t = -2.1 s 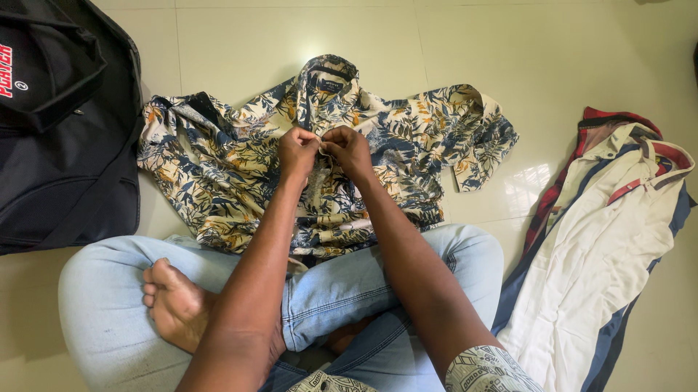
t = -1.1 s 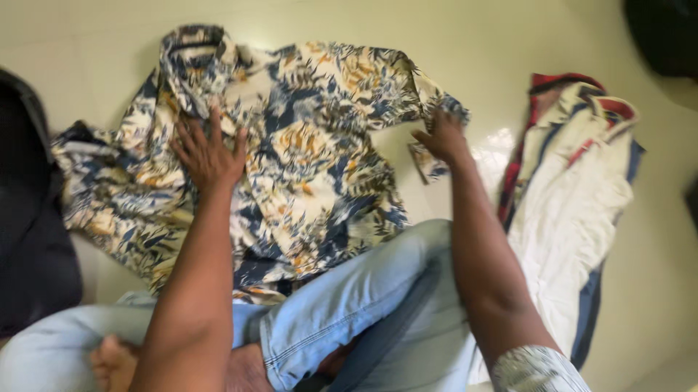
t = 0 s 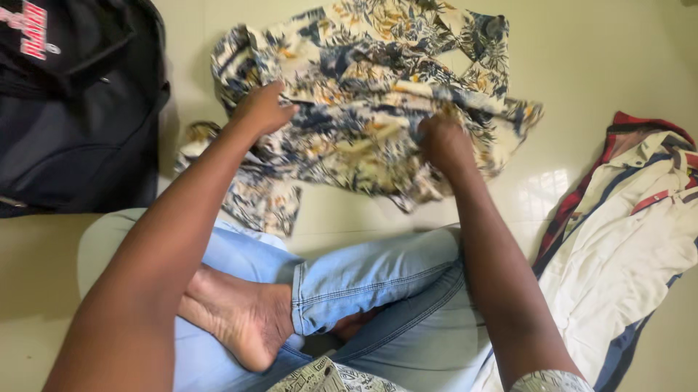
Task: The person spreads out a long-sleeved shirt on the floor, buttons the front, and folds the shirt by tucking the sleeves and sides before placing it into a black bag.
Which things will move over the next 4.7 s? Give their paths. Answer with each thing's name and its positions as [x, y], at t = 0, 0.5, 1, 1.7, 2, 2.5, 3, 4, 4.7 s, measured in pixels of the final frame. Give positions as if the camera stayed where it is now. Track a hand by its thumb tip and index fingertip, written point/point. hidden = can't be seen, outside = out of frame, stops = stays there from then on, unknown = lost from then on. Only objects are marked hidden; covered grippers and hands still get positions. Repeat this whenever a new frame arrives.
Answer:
floral print long-sleeved shirt: [360, 109] [388, 104] [320, 167] [363, 126] [341, 127] [346, 106] [354, 91] [346, 77] [364, 116]
left hand: [296, 109]/[279, 87] [271, 175]/[262, 122] [60, 121]/[111, 114] [296, 31]/outside [335, 210]/[327, 192] [329, 186]/[350, 175] [329, 184]/[342, 170] [360, 137]/[361, 119] [283, 171]/[297, 168]
right hand: [431, 141]/[420, 131] [453, 155]/[448, 150] [333, 349]/[322, 331] [505, 127]/[520, 122] [441, 148]/[450, 164] [486, 114]/[479, 131] [492, 121]/[484, 120] [495, 79]/[490, 71] [519, 140]/[552, 128]

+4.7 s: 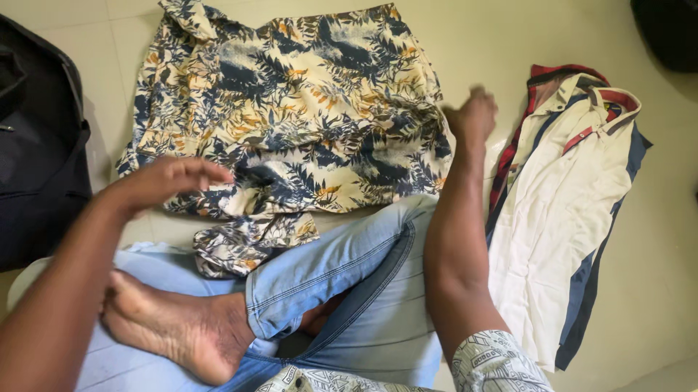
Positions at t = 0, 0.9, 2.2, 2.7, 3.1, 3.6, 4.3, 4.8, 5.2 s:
floral print long-sleeved shirt: [294, 120] [277, 105] [298, 112] [308, 114] [308, 102] [289, 90] [294, 88] [295, 108] [296, 107]
left hand: [211, 186]/[227, 181] [191, 67]/[157, 44] [214, 173]/[194, 182] [224, 191]/[185, 164] [228, 155]/[202, 136] [232, 126]/[201, 95] [235, 128]/[202, 95] [216, 113]/[184, 87] [222, 127]/[191, 100]
right hand: [441, 113]/[467, 96] [381, 55]/[390, 52] [462, 131]/[472, 125] [392, 151]/[402, 126] [371, 135]/[383, 116] [373, 67]/[374, 44] [444, 94]/[455, 88] [426, 61]/[444, 46] [342, 137]/[351, 103]

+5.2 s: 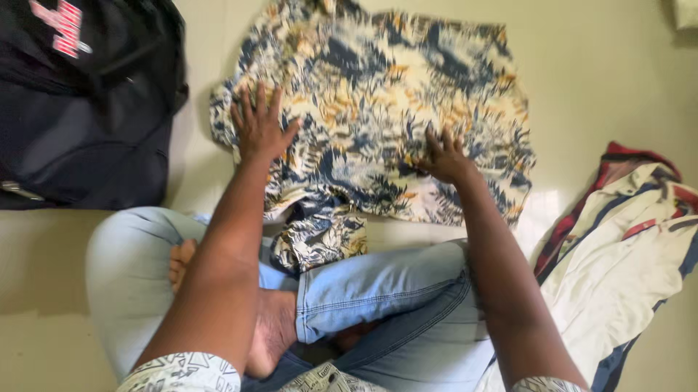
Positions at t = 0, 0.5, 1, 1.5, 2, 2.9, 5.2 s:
floral print long-sleeved shirt: [376, 120] [378, 128] [370, 122] [362, 119] [368, 124] [378, 128] [363, 111]
left hand: [300, 121]/[277, 86] [283, 124]/[276, 100] [259, 45]/[242, 25] [271, 140]/[248, 100] [238, 132]/[209, 118] [261, 160]/[262, 149] [248, 137]/[258, 131]
right hand: [413, 160]/[429, 129] [369, 189]/[368, 175] [398, 164]/[401, 153] [422, 137]/[432, 120] [364, 194]/[367, 181] [462, 206]/[463, 201] [403, 102]/[406, 92]

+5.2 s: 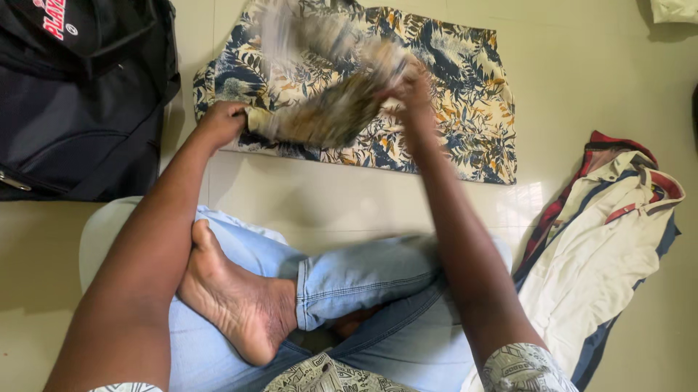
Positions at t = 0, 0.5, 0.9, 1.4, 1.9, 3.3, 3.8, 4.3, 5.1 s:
floral print long-sleeved shirt: [360, 93] [359, 89] [361, 91] [375, 92] [357, 87] [372, 112] [360, 98] [366, 104] [372, 104]
left hand: [243, 119]/[252, 113] [239, 110]/[241, 116] [227, 110]/[230, 115] [241, 113]/[241, 118] [280, 121]/[277, 97] [276, 98]/[273, 85] unknown
right hand: [401, 83]/[403, 73] [530, 144]/[528, 142] [497, 148]/[504, 150] [513, 142]/[523, 128] [414, 132]/[416, 100] [403, 151]/[415, 154] [361, 155]/[369, 152] [448, 91]/[442, 87] [497, 112]/[493, 112]

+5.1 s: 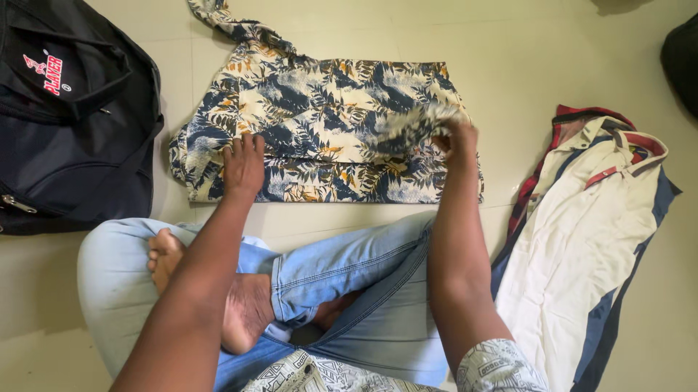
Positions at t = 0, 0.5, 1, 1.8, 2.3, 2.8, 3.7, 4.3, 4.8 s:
floral print long-sleeved shirt: [327, 133] [325, 131] [320, 130] [320, 130] [314, 129] [323, 127] [321, 143] [319, 145] [336, 158]
left hand: [253, 157]/[254, 142] [236, 179]/[235, 179] [232, 190]/[232, 191] [275, 153]/[257, 132] [312, 155]/[301, 130] [293, 164]/[281, 138] [232, 73]/[206, 68] [223, 85]/[217, 76] [237, 141]/[234, 127]
right hand: [443, 121]/[442, 122] [451, 163]/[455, 163] [453, 171]/[460, 170] [416, 177]/[432, 163] [409, 170]/[421, 160] [421, 177]/[432, 163] [428, 72]/[429, 72] [456, 97]/[455, 99] [461, 158]/[461, 153]

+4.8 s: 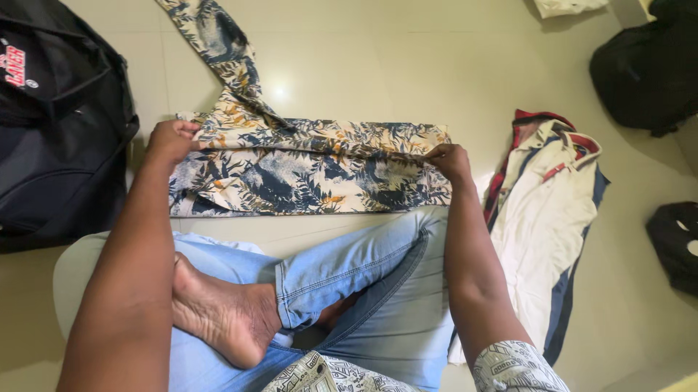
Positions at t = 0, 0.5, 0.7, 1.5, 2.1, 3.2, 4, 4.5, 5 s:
floral print long-sleeved shirt: [311, 163] [313, 169] [310, 168] [299, 164] [294, 161] [312, 170] [310, 163] stops
left hand: [203, 147]/[199, 133] [176, 141]/[178, 138] [195, 138]/[175, 132] [238, 145]/[222, 116] [242, 146]/[224, 120] [235, 150]/[210, 122] unknown
right hand: [429, 160]/[429, 156] [436, 158]/[433, 161] [431, 161]/[430, 154] [387, 137]/[403, 120] [392, 126]/[404, 107] [343, 178]/[350, 166] [299, 119]/[303, 111] [412, 120]/[393, 135] [390, 176]/[383, 161]

